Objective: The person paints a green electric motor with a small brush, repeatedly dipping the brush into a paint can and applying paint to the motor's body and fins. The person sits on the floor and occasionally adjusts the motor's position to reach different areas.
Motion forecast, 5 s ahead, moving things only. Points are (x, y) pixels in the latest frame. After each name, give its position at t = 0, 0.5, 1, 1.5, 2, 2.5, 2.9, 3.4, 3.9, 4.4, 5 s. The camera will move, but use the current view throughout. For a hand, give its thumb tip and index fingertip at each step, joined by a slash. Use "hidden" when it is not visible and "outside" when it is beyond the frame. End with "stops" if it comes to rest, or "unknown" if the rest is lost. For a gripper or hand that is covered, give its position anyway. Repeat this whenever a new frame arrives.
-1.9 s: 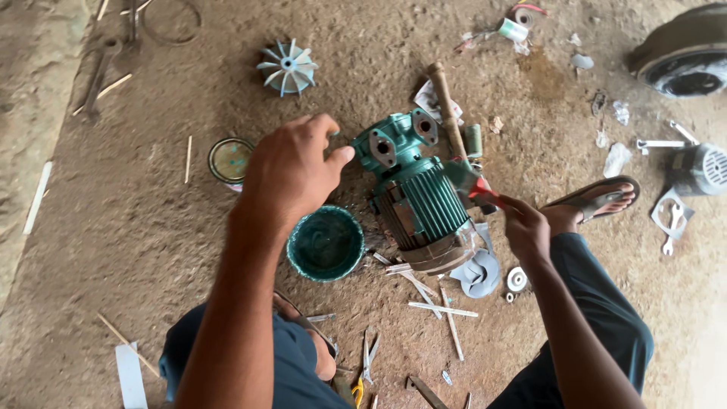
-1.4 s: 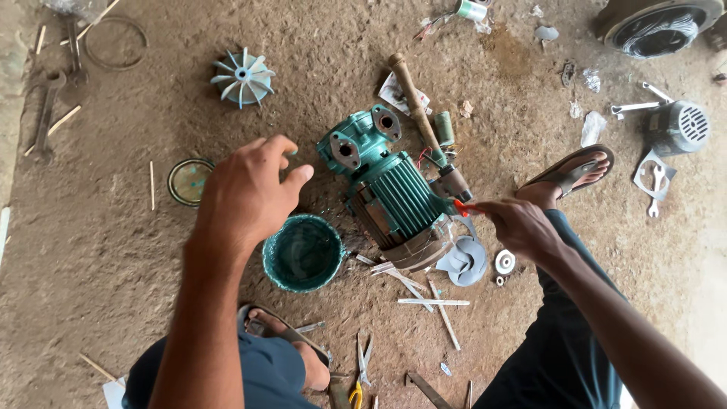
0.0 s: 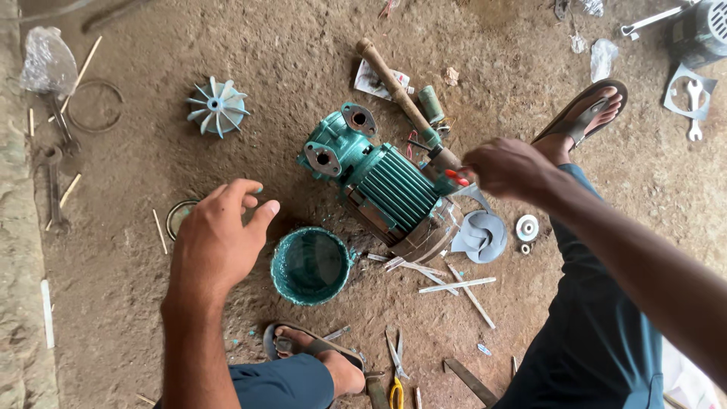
red-handled paintbrush: (456, 177) (417, 149) (429, 169) (451, 182) (416, 158) (416, 161) (453, 183) (423, 162) (466, 196) (443, 175) (433, 172)
left hand: (272, 205)/(253, 189) (272, 201)/(253, 186) (274, 201)/(255, 184) (274, 200)/(254, 184) (273, 196)/(252, 180) (277, 193)/(256, 178) (277, 189)/(257, 174) (263, 187)/(244, 172) (264, 184)/(244, 170) (279, 178)/(258, 163) (271, 177)/(250, 161)
right hand: (474, 167)/(460, 172) (428, 140)/(423, 149) (449, 171)/(437, 170) (471, 166)/(474, 180) (432, 149)/(425, 155) (440, 155)/(428, 161) (473, 175)/(466, 178) (433, 163)/(423, 159) (497, 193)/(485, 192) (458, 165)/(449, 171) (464, 166)/(451, 172)

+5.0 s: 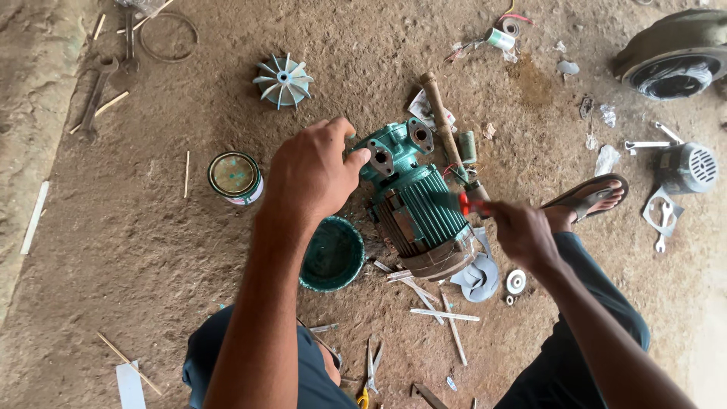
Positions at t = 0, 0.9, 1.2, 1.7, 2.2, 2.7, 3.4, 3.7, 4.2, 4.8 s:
red-handled paintbrush: (467, 204) (465, 194) (481, 235) (462, 214) (458, 222) (452, 207) (469, 247) (435, 203) (450, 250) (448, 235)
left hand: (365, 155)/(345, 136) (367, 154)/(344, 135) (369, 158)/(347, 141) (369, 157)/(347, 142) (368, 157)/(346, 137) (371, 155)/(348, 137) (377, 153)/(352, 137) (379, 148)/(353, 145) (380, 145)/(355, 134) (369, 143)/(357, 133)
right hand: (498, 207)/(482, 209) (491, 198)/(474, 197) (508, 236)/(497, 235) (481, 213)/(470, 215) (479, 223)/(462, 225) (479, 204)/(456, 203) (493, 247)/(476, 251) (452, 198)/(440, 199) (465, 261)/(453, 253) (456, 228)/(465, 242)

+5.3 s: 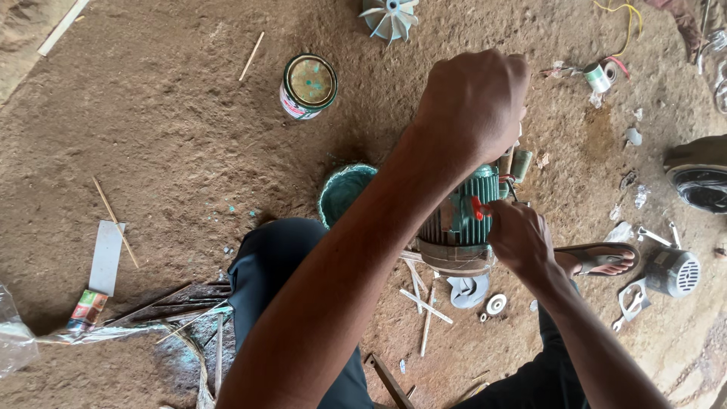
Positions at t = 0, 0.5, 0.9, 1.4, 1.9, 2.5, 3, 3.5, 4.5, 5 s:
red-handled paintbrush: (478, 209) (479, 239) (481, 247) (474, 231) (474, 230) (522, 233) (485, 211) (501, 246) (503, 214) (522, 210)
left hand: (496, 107)/(489, 98) (489, 111)/(481, 107) (487, 113)/(482, 105) (501, 113)/(485, 105) (489, 112)/(476, 96) (474, 122)/(452, 107) (445, 139)/(443, 114) (468, 153)/(464, 132) (482, 163)/(478, 143) (480, 163)/(476, 138)
right hand: (499, 205)/(486, 209) (496, 243)/(483, 236) (499, 248)/(490, 257) (487, 228)/(487, 238) (485, 233)/(486, 237) (566, 241)/(557, 233) (500, 250)/(494, 224) (510, 292)/(508, 265) (506, 233)/(502, 219) (524, 242)/(516, 220)

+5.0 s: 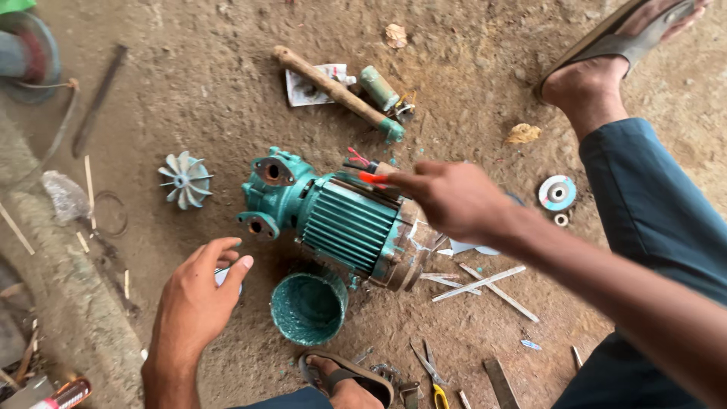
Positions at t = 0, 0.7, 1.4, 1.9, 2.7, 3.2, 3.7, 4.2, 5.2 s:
red-handled paintbrush: (371, 177) (361, 180) (362, 202) (386, 211) (392, 212) (424, 232) (315, 315) (346, 296) (360, 231)
left hand: (248, 261)/(234, 242) (228, 286)/(211, 266) (224, 290)/(208, 269) (228, 289)/(211, 269) (217, 295)/(199, 276) (188, 380)/(174, 363) outside/(99, 399) outside/(98, 401) (104, 400)/(106, 398)
right hand: (414, 193)/(386, 184) (407, 203)/(360, 182) (402, 205)/(367, 199) (420, 225)/(398, 209) (423, 220)/(403, 207) (459, 247)/(444, 235) (332, 316)/(322, 306) (360, 296)/(358, 285) (386, 246)/(383, 229)

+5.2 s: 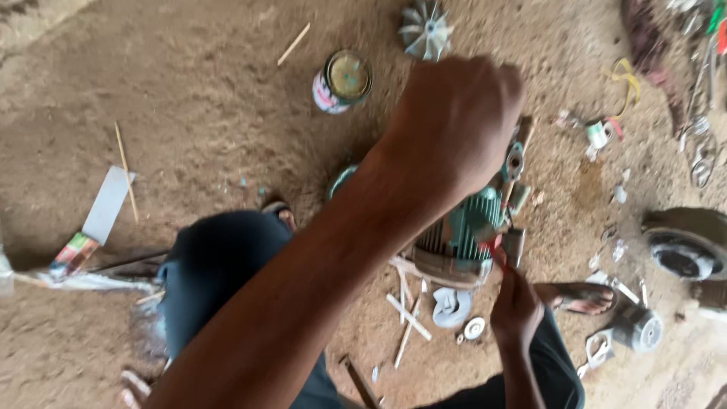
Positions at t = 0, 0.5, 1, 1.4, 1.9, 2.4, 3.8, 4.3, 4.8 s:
red-handled paintbrush: (493, 244) (467, 267) (463, 229) (461, 278) (480, 250) (493, 247) (486, 233) (504, 225) (494, 255)
left hand: (477, 120)/(468, 115) (485, 116)/(472, 113) (490, 118)/(480, 113) (487, 119)/(476, 115) (500, 128)/(490, 116) (500, 124)/(499, 113) (484, 121)/(476, 115) (489, 127)/(481, 109) (489, 126)/(483, 109)
right hand: (508, 272)/(504, 261) (484, 293)/(483, 282) (476, 249)/(472, 240) (477, 299)/(475, 289) (514, 271)/(510, 261) (517, 269)/(514, 257) (517, 247)/(512, 239) (539, 243)/(533, 236) (521, 290)/(509, 274)

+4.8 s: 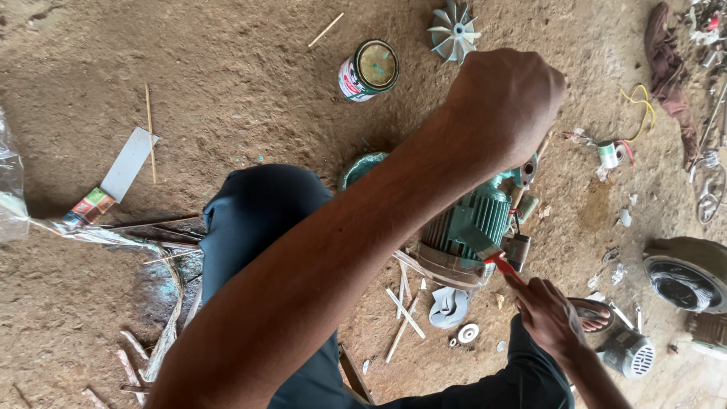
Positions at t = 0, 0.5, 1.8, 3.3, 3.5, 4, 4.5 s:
red-handled paintbrush: (498, 258) (479, 262) (495, 203) hidden hidden hidden hidden
left hand: (514, 119)/(511, 102) (517, 117)/(514, 99) (504, 113)/(495, 106) (532, 117)/(520, 108) (548, 133)/(539, 127) (558, 129)/(548, 114) (549, 138)/(539, 114)
right hand: (521, 295)/(511, 278) (504, 288)/(490, 271) (502, 218)/(488, 202) (499, 195)/(502, 205) (487, 186)/(494, 192) (486, 198)/(496, 194) (488, 202)/(498, 189)

